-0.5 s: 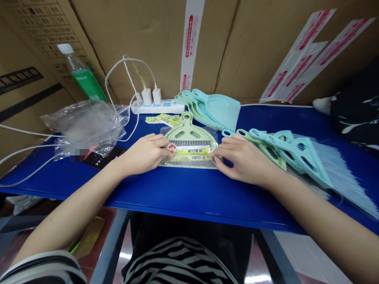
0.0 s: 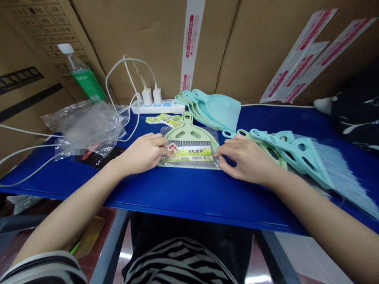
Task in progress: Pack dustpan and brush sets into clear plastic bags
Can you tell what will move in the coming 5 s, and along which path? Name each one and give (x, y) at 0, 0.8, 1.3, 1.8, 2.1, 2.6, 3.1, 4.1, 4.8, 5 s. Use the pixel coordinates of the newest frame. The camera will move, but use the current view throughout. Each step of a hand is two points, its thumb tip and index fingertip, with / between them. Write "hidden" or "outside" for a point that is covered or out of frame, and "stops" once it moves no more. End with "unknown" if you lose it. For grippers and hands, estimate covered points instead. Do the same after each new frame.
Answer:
left hand: (161, 151)/(169, 157) (157, 150)/(162, 156) (173, 160)/(178, 159) (175, 161)/(186, 156) (172, 159)/(184, 156) (172, 159)/(184, 156) (167, 156)/(176, 156) (153, 149)/(160, 157) stops
right hand: (219, 154)/(219, 163) (218, 152)/(220, 159) (207, 160)/(199, 156) (204, 159)/(192, 152) (204, 159)/(196, 153) (202, 161)/(191, 155) (210, 159)/(208, 159) (214, 154)/(223, 163) (216, 160)/(219, 167) (215, 156)/(220, 161)

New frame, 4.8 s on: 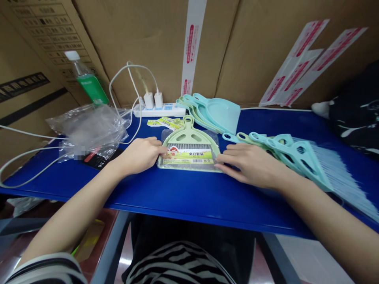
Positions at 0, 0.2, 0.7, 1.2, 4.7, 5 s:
bagged green dustpan and brush set: (189, 148) (190, 147) (190, 147) (191, 147) (269, 117) (275, 114)
left hand: (155, 151)/(160, 159) (156, 151)/(160, 156) (159, 149)/(159, 150) (166, 152)/(162, 157) (172, 160)/(171, 163) (172, 160)/(171, 164)
right hand: (216, 163)/(220, 169) (216, 158)/(221, 164) (217, 151)/(210, 137) (218, 143)/(214, 127) (267, 114)/(266, 114) (256, 133)/(250, 137)

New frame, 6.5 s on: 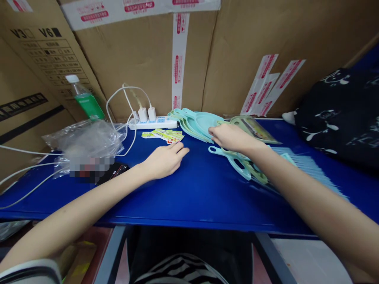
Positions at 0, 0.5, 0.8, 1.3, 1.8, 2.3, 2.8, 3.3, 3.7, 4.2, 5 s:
light blue dustpan: (207, 122) (206, 122) (200, 123) (183, 151) (181, 164) (185, 176) (188, 178) (190, 175) stops
light blue hand brush: (290, 164) (290, 164) (302, 172) (287, 166) (237, 153) (197, 160) (187, 165) (187, 172) stops
left hand: (180, 157)/(186, 151) (197, 132)/(197, 135) (186, 136)/(186, 140) (168, 165)/(170, 171) (174, 180)/(173, 184) (179, 187)/(179, 192) (183, 191)/(183, 194) (158, 152)/(155, 162) (163, 156)/(164, 165) (165, 156)/(166, 164) (167, 160)/(169, 164)
right hand: (213, 137)/(212, 139) (215, 137)/(211, 135) (259, 162)/(248, 153) (257, 161)/(245, 158) (200, 162)/(197, 161) (165, 167)/(166, 162) (156, 164)/(157, 159) (185, 183)/(174, 163) (183, 188)/(171, 164) (189, 193)/(172, 164) (191, 191)/(171, 168)

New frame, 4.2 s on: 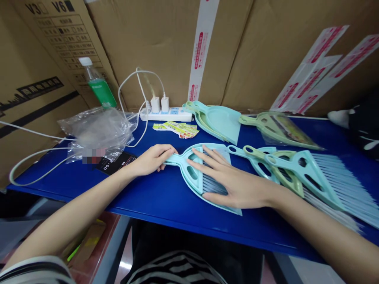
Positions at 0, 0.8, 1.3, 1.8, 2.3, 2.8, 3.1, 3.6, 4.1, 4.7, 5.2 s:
yellow-green label card: (184, 130) (184, 130) (184, 130) (184, 130) (184, 130) (184, 130) (184, 130) (184, 130) (182, 130) (180, 130) (213, 148)
left hand: (177, 151)/(177, 160) (179, 155)/(181, 160) (180, 157)/(181, 161) (180, 157)/(181, 160) (182, 159)/(181, 161) (180, 160)/(181, 161) (178, 159)/(181, 161) (176, 161)/(179, 163) stops
right hand: (201, 195)/(184, 161) (203, 193)/(183, 164) (202, 193)/(182, 167) (201, 192)/(180, 169) (200, 193)/(180, 170) (200, 192)/(180, 173) (201, 195)/(182, 168) (212, 191)/(192, 165) unknown

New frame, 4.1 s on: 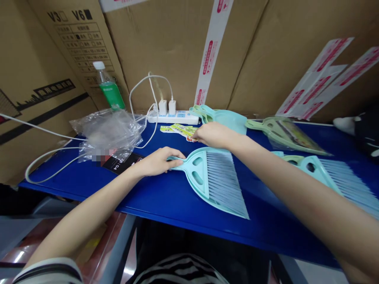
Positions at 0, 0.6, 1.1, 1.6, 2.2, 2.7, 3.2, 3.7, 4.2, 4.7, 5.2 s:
yellow-green label card: (190, 132) (188, 132) (224, 151) (225, 176) (225, 178) (225, 178) (225, 178) (225, 178) (226, 180) stops

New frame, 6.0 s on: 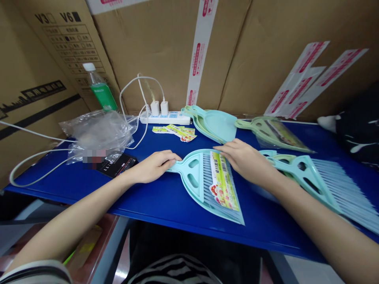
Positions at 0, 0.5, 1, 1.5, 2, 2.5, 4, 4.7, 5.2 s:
light blue dustpan: (210, 183) (211, 182) (211, 182) (219, 180) (232, 170) (232, 175) (210, 190) (211, 175) (206, 187)
light blue hand brush: (204, 177) (206, 176) (206, 174) (213, 172) (225, 163) (224, 168) (203, 182) (207, 168) (200, 179)
yellow-green label card: (223, 182) (225, 181) (227, 181) (236, 179) (252, 170) (251, 175) (224, 188) (225, 174) (218, 185)
clear plastic bag: hidden (96, 134) (97, 131) (114, 129) (162, 158) (164, 162) (167, 156) stops
left hand: (176, 160)/(183, 164) (167, 152)/(170, 155) (116, 140)/(122, 139) (128, 136)/(136, 133) (163, 179)/(172, 190) (178, 180)/(174, 183) (177, 168)/(187, 168) (178, 171)/(187, 175) (178, 171)/(188, 175)
right hand: (221, 151)/(211, 151) (226, 147)/(216, 154) (225, 153)/(215, 155) (236, 150)/(228, 153) (246, 141)/(241, 145) (245, 148)/(240, 152) (229, 157)/(220, 162) (233, 151)/(225, 154) (227, 157)/(217, 161)

